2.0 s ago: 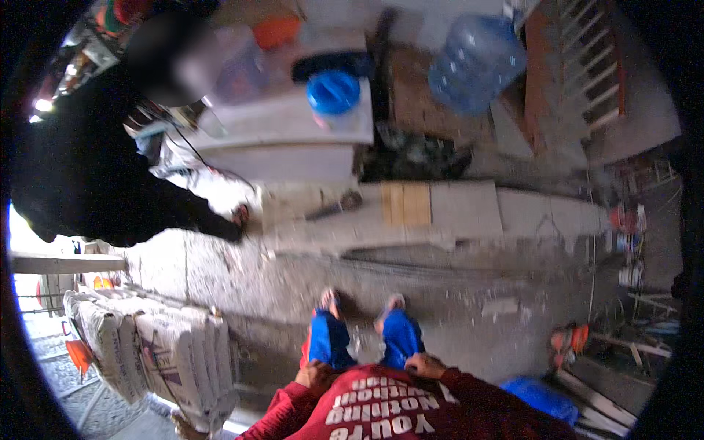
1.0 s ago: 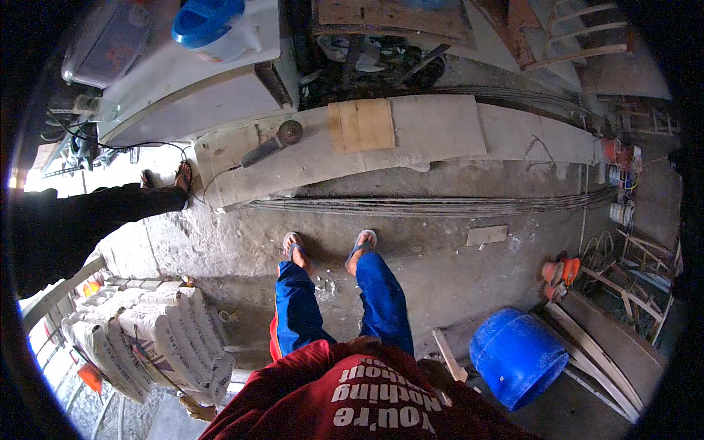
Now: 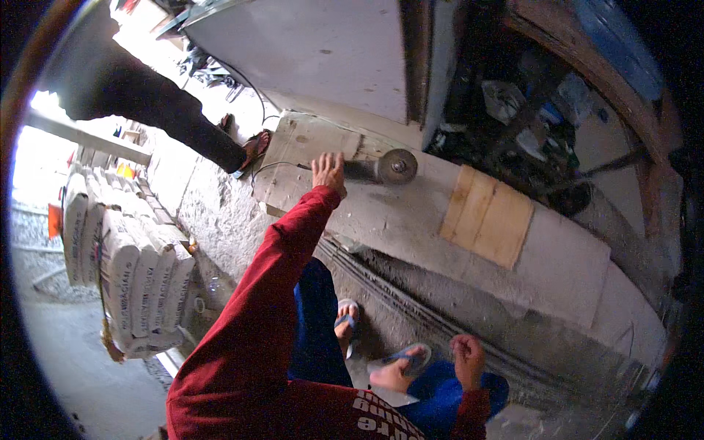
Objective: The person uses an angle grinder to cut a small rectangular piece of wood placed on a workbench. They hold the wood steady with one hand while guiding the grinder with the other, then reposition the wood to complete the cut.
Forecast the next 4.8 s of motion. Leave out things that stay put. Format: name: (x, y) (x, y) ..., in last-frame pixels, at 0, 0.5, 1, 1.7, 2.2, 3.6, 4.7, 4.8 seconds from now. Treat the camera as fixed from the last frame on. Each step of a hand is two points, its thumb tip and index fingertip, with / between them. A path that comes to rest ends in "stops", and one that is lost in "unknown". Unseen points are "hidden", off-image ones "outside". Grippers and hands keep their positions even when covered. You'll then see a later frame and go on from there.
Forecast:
gray angle grinder: (368, 169) (374, 166) (405, 170) (539, 315) (577, 436) (541, 430) (577, 323) (571, 312)
black power cord: (263, 112) (263, 112) (263, 112) (243, 125) (292, 132) (487, 136) (413, 192) (431, 198)
left hand: (338, 182)/(340, 155) (348, 174)/(353, 157) (360, 183)/(364, 158) (255, 144)/(233, 137) (270, 156)/(284, 158) outside (398, 330)/(407, 323) (407, 327)/(418, 313)
right hand: (457, 343)/(455, 342) (454, 320)/(456, 319) (414, 281)/(414, 270) (544, 340)/(533, 310) outside/(560, 420) (515, 433)/(530, 407) (569, 328)/(576, 316) (558, 316)/(568, 306)

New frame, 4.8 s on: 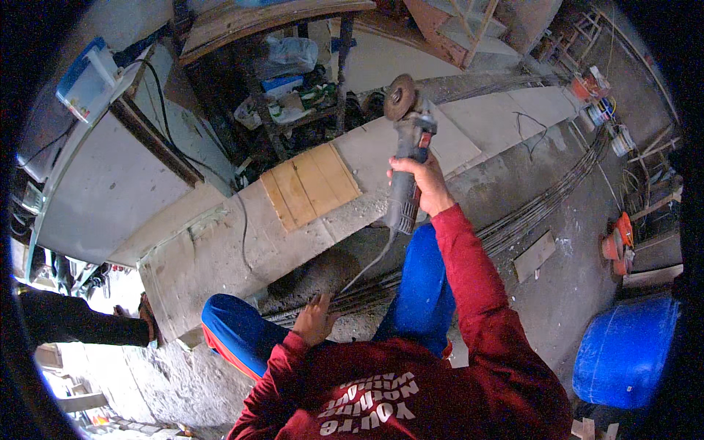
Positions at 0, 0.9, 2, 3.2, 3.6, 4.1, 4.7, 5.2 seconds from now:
gray angle grinder: (410, 152) (393, 177) (408, 179) (420, 171) (415, 161) (442, 170) (472, 195) (465, 209)
small rectangular wooden board: (310, 186) (310, 186) (310, 186) (310, 186) (314, 187) (312, 185) (385, 201) (385, 209)
black power cord: (243, 214) (272, 168) stops
left hand: (335, 311)/(330, 295) (409, 230)/(379, 202) (419, 233)/(394, 200) (426, 225)/(404, 195) (315, 158)/(301, 148) (306, 150)/(300, 150) (397, 164)/(391, 161) (398, 177)/(395, 167)
right hand: (394, 162)/(398, 150) (408, 170)/(389, 175) (419, 175)/(404, 179) (405, 180)/(408, 178) (402, 166)/(409, 163) (428, 175)/(435, 172) (462, 205)/(468, 198) (456, 219)/(460, 215)

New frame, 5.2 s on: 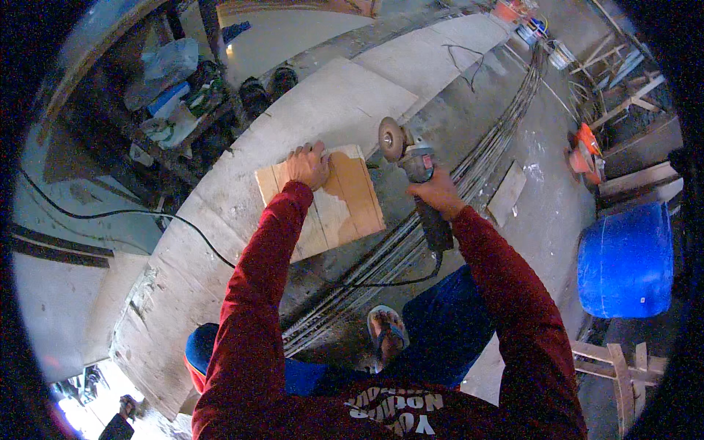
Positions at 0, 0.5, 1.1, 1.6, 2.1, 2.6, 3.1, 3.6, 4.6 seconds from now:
gray angle grinder: (419, 172) (420, 179) (372, 147) (361, 137) (357, 135) (355, 136) (355, 136) (358, 138) (359, 141)
small rectangular wooden board: (322, 201) (323, 198) (305, 194) stops
left hand: (326, 156)/(319, 145) (322, 152)/(314, 147) (292, 151)/(278, 153) stops
right hand: (411, 187)/(415, 180) (403, 197)/(409, 188) (364, 166)/(371, 156) (356, 156)/(364, 142) (356, 153)/(363, 135) (352, 156)/(361, 134) (352, 154)/(363, 133) (353, 156)/(362, 135) (356, 158)/(367, 138)

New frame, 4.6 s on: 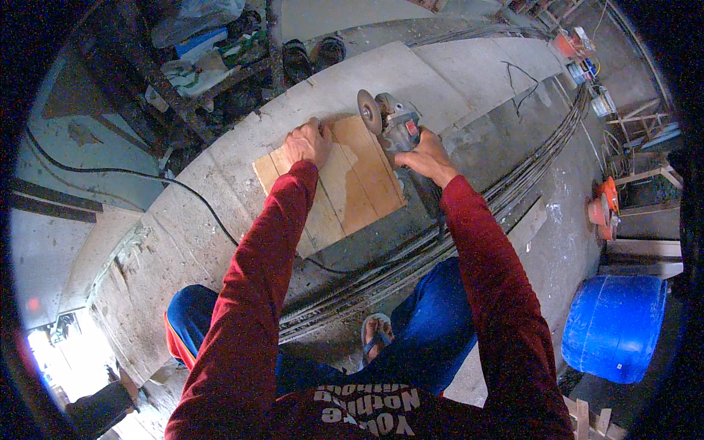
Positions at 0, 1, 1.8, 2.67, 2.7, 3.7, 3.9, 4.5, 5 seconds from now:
gray angle grinder: (405, 139) (404, 138) (407, 142) (409, 149) stops
right hand: (398, 157)/(413, 137) (399, 157)/(410, 139) (397, 158)/(413, 138) (399, 168)/(414, 147) (400, 168)/(414, 147) (406, 168)/(416, 151) stops

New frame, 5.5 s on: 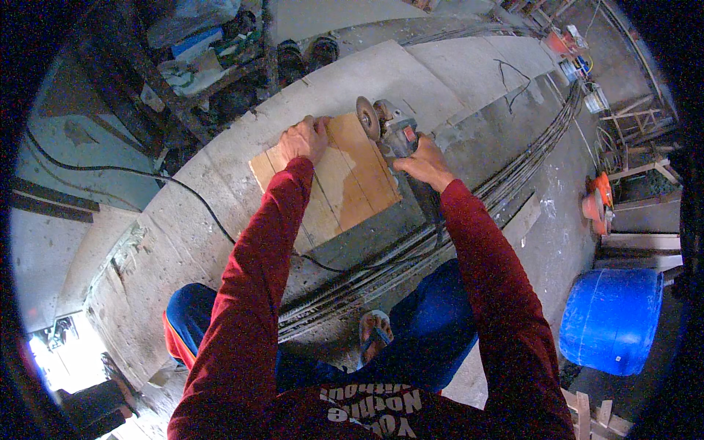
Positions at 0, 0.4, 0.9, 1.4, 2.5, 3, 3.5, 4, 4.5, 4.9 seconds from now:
gray angle grinder: (404, 143) (402, 142) (408, 148) (409, 152) (413, 157) (415, 160) (418, 164) (418, 166) stops
right hand: (398, 163)/(409, 145) (392, 159)/(407, 139) (402, 168)/(411, 157) (404, 170)/(414, 154) (407, 175)/(414, 161) (409, 180)/(416, 166) (413, 182)/(419, 167) (414, 184)/(420, 170) (410, 188)/(422, 171) (416, 189)/(421, 174)

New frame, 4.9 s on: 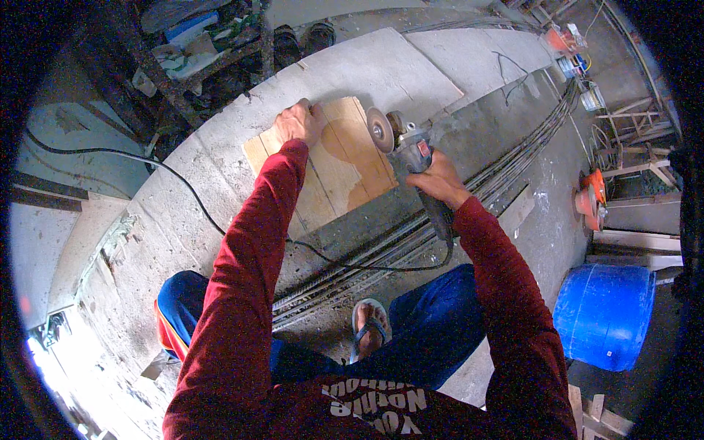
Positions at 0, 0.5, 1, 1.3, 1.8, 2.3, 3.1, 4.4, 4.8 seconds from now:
gray angle grinder: (417, 157) (418, 161) (419, 163) (420, 164) (422, 167) (423, 169) (425, 175) (428, 182) (428, 183)
right hand: (412, 176)/(417, 162) (413, 179)/(420, 163) (414, 185)/(421, 166) (415, 187)/(421, 166) (416, 187)/(422, 171) (417, 190)/(424, 172) (416, 197)/(425, 175) (421, 202)/(429, 178) (420, 205)/(428, 180)

